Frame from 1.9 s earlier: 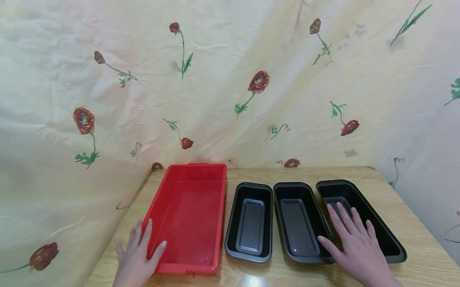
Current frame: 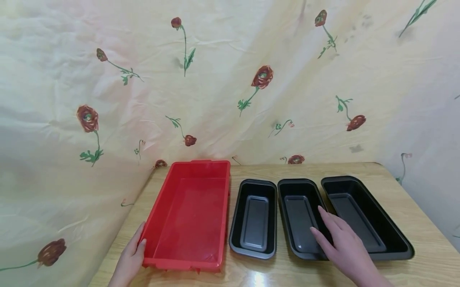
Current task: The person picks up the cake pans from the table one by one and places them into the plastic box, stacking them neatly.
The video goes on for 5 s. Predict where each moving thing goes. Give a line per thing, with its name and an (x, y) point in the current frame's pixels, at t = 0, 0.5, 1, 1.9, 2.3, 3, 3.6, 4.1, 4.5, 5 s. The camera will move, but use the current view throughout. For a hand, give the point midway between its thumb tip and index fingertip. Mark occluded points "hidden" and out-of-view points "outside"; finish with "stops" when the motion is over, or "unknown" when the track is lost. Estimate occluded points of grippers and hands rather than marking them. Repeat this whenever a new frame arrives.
small black loaf pan: (254, 218) (254, 218) (254, 218) (254, 218) (254, 218) (255, 217) (256, 215) (257, 214) (260, 208) (261, 206)
right hand: (322, 219) (310, 219) (295, 221) (283, 230) (281, 233) (281, 234) (285, 233) (287, 230) (292, 226) (293, 222)

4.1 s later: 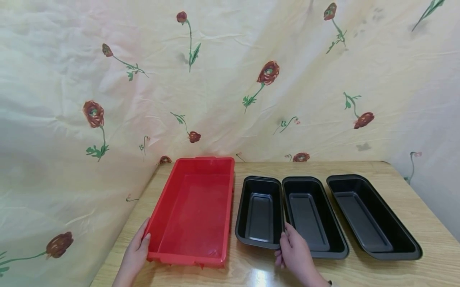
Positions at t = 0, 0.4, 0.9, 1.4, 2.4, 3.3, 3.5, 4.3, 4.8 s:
small black loaf pan: (261, 211) (264, 206) (265, 204) (264, 201) (255, 198) (246, 196) (244, 196) (236, 197) (233, 198)
right hand: (292, 228) (296, 224) (298, 221) (296, 217) (288, 211) (279, 208) (277, 208) (267, 208) (263, 207)

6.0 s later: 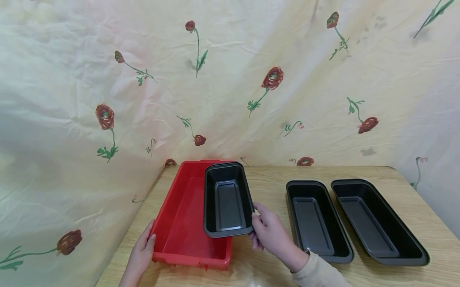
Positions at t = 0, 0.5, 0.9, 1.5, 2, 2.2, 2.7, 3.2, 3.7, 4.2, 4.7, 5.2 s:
small black loaf pan: (228, 199) (225, 199) (221, 200) (217, 200) (214, 201) (213, 202) (208, 205) (206, 207) (205, 209) stops
right hand: (258, 207) (253, 208) (250, 207) (247, 208) (243, 208) (241, 209) (236, 211) (231, 214) (230, 215) stops

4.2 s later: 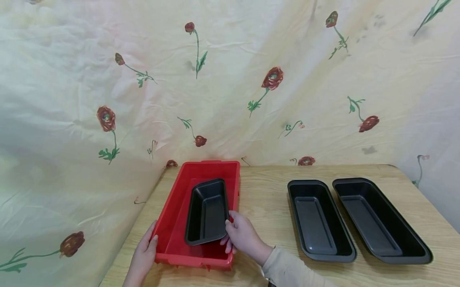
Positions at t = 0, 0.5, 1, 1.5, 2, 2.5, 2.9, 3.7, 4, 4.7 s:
right hand: (232, 218) (232, 216) (230, 218) (227, 221) (227, 228) (228, 225) (229, 223) (229, 223) (233, 227) (252, 226)

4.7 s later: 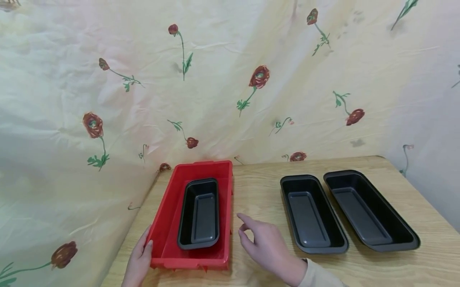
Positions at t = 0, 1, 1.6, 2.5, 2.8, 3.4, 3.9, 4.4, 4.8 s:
right hand: (245, 223) (268, 223) (284, 222) (305, 223) (313, 225) (334, 226) (346, 226) (354, 230) (352, 234)

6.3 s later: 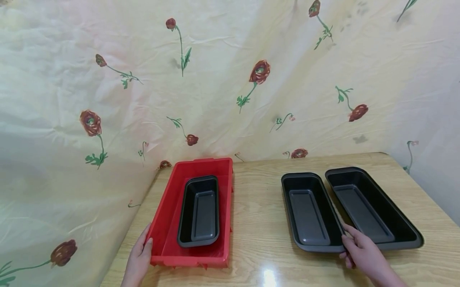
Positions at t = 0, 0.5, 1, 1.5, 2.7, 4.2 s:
medium black loaf pan: (313, 211) (311, 211) (309, 211) (309, 211) (306, 208) (296, 206)
right hand: (351, 230) (349, 231) (349, 230) (350, 230) (348, 227) (339, 223)

